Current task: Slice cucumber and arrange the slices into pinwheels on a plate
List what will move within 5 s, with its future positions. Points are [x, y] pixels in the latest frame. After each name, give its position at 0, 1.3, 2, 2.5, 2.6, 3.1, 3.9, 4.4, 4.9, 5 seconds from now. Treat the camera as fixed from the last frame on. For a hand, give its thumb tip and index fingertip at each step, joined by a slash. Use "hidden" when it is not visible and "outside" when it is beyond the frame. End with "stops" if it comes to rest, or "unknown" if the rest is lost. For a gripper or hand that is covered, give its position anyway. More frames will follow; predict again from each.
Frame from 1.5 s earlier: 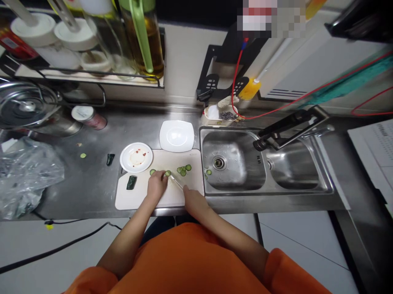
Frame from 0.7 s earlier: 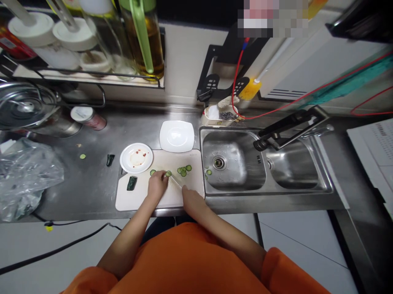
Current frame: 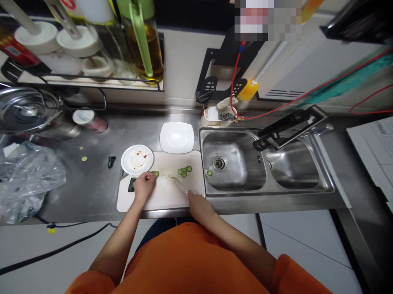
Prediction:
cucumber slice: [180, 171] hidden [170, 175] [168, 173] [168, 173] [168, 173] [168, 173] [169, 173] [154, 174] [153, 174]
left hand: [156, 174]/[153, 176] [181, 174]/[182, 173] [169, 175]/[168, 175] [166, 177]/[167, 174] [166, 177]/[166, 173] [166, 176]/[166, 172] [166, 176]/[167, 173] [167, 174]/[167, 176] [151, 175]/[150, 176] [150, 176]/[150, 175]
right hand: [196, 203]/[190, 196] [197, 204]/[191, 199] [198, 204]/[192, 198] [199, 203]/[192, 197] [197, 201]/[191, 195] [191, 194]/[186, 191] [189, 196]/[184, 191] [198, 203]/[191, 197] stops

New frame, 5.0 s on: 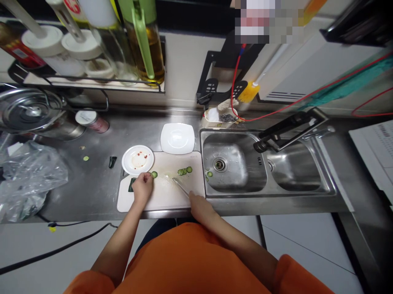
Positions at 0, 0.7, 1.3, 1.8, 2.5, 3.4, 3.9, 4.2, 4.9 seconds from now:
cucumber slice: [181, 172] [181, 172] [178, 172] [169, 172] [169, 172] [169, 172] [169, 172] [155, 174] [153, 174]
left hand: [151, 176]/[150, 176] [178, 172]/[181, 169] [176, 174]/[178, 174] [166, 173]/[167, 173] [167, 175]/[168, 172] [167, 175]/[168, 171] [167, 172]/[166, 174] [154, 173]/[152, 175] [173, 171]/[174, 167]
right hand: [197, 204]/[190, 197] [197, 203]/[190, 198] [196, 204]/[191, 198] [198, 204]/[191, 197] [191, 194]/[186, 190] [194, 200]/[188, 194] [198, 203]/[191, 197] stops

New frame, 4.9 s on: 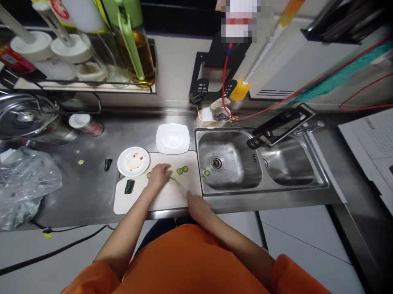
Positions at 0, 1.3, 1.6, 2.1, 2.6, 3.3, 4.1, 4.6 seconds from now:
kitchen knife with black handle: [182, 188] [186, 188] [191, 182] [190, 180] [182, 184] [179, 186] [181, 189] [182, 189]
cucumber slice: [180, 171] [179, 170] [180, 169] [171, 175] [169, 175] [168, 174] [168, 174] [150, 175]
left hand: [169, 171]/[170, 167] [177, 170]/[179, 169] [178, 168]/[180, 168] [168, 173]/[171, 173] [167, 178]/[167, 174] [166, 177]/[167, 174] [166, 175]/[165, 177] [146, 177]/[145, 177]
right hand: [195, 203]/[189, 197] [198, 203]/[193, 197] [200, 193]/[197, 189] [200, 192]/[196, 188] [193, 197]/[188, 192] [189, 197]/[185, 192] [195, 203]/[189, 198] [195, 203]/[189, 197]

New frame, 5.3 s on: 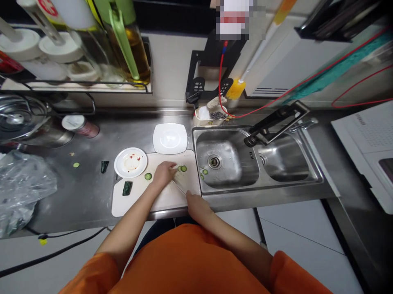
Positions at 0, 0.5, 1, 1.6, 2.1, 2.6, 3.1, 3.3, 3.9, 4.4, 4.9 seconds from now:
kitchen knife with black handle: [182, 189] [189, 187] [188, 184] [181, 185] [175, 183] [174, 184] [173, 185] [173, 184] [178, 191] stops
cucumber slice: [184, 168] [184, 169] [173, 169] [166, 176] [167, 177] [168, 178] [168, 177] [169, 177] [168, 178] [148, 176] [148, 176]
left hand: [175, 169]/[176, 165] [181, 169]/[183, 168] [169, 169]/[169, 169] [164, 179]/[164, 175] [164, 180]/[167, 175] [166, 180]/[166, 173] [165, 181]/[167, 176] [165, 181]/[167, 176] [166, 180]/[168, 179] [148, 177]/[146, 177] [144, 179]/[144, 177]

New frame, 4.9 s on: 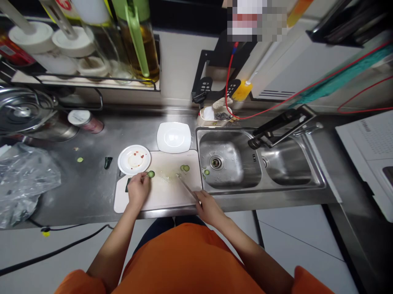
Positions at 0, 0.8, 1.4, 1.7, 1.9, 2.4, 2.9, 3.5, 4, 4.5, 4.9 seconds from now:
kitchen knife with black handle: [189, 189] [196, 170] [194, 177] stops
white square plate: [174, 137] [174, 137] [174, 137] [174, 137] [174, 139] [174, 164] stops
cucumber slice: [151, 174] [151, 174] [151, 174] [151, 174] [151, 174] [151, 174] [151, 174] [151, 174] [151, 173] [160, 173] [173, 170]
left hand: [147, 177]/[147, 175] [155, 175]/[157, 173] [161, 149]/[159, 148] [163, 148]/[159, 146] [163, 150]/[159, 149] [160, 177]/[158, 178] [160, 179]/[157, 179] [148, 178]/[146, 177] [147, 177]/[148, 174] [157, 173]/[156, 173] [171, 169]/[171, 168]
right hand: [200, 202]/[193, 193] [196, 188]/[194, 175] [193, 151]/[192, 150] [191, 141]/[190, 141] [193, 143]/[190, 144] [194, 169]/[190, 168] [193, 170]/[192, 170] [193, 173]/[193, 171] [190, 181]/[188, 178] [178, 176]/[175, 173] [175, 169]/[174, 170]

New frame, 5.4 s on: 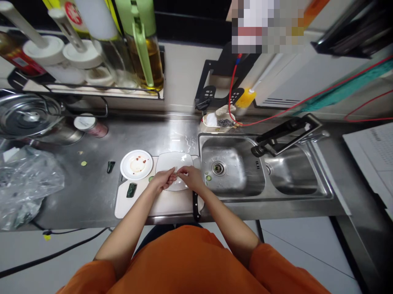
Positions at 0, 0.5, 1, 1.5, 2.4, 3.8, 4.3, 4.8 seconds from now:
cucumber slice: [151, 178] [151, 178] [151, 178] [151, 178] [151, 178] [151, 178] [153, 179] [165, 182]
cucumber slice: [176, 173] [177, 168] [176, 159] [175, 158] [177, 158] [175, 155] stops
left hand: [176, 166]/[176, 175] [177, 164]/[175, 165] [174, 154]/[176, 154] [174, 153]/[174, 155] [175, 153]/[174, 154] [150, 181]/[150, 178] [152, 181]/[151, 182] [164, 179]/[162, 178]
right hand: [179, 173]/[177, 175] [180, 168]/[178, 171] [178, 158]/[176, 162] [179, 156]/[180, 158] [178, 167]/[175, 160] [180, 180]/[179, 175] [181, 183]/[179, 179] [172, 178]/[170, 176]

